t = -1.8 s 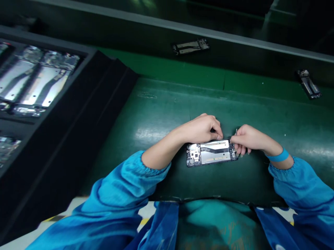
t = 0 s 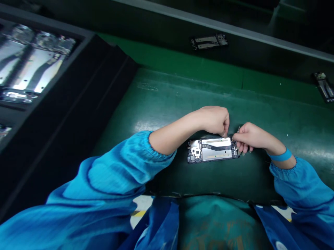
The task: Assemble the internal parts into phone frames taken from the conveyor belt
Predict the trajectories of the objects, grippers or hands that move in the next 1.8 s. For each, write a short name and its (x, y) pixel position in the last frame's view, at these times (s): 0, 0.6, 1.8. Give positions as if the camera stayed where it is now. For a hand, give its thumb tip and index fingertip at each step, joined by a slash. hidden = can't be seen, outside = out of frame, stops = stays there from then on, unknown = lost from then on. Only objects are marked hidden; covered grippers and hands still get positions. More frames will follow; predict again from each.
black phone frame with silver plate: (213, 149) (213, 149) (233, 131)
left hand: (223, 136)/(225, 136) (225, 137)/(227, 136) (230, 124)/(233, 125)
right hand: (234, 140)/(236, 149) (235, 140)/(237, 149) (237, 124)/(235, 126)

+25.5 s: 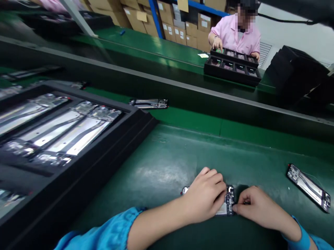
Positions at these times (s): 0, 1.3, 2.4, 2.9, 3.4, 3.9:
left hand: (226, 192)/(222, 196) (227, 193)/(223, 199) (225, 192)/(225, 196) (226, 186)/(226, 189) (224, 223)/(232, 194) (224, 224)/(231, 194)
right hand: (235, 207)/(241, 214) (231, 195)/(235, 211) (231, 192)/(234, 206) (231, 191)/(242, 206) (241, 197)/(236, 199) (235, 191)/(234, 197)

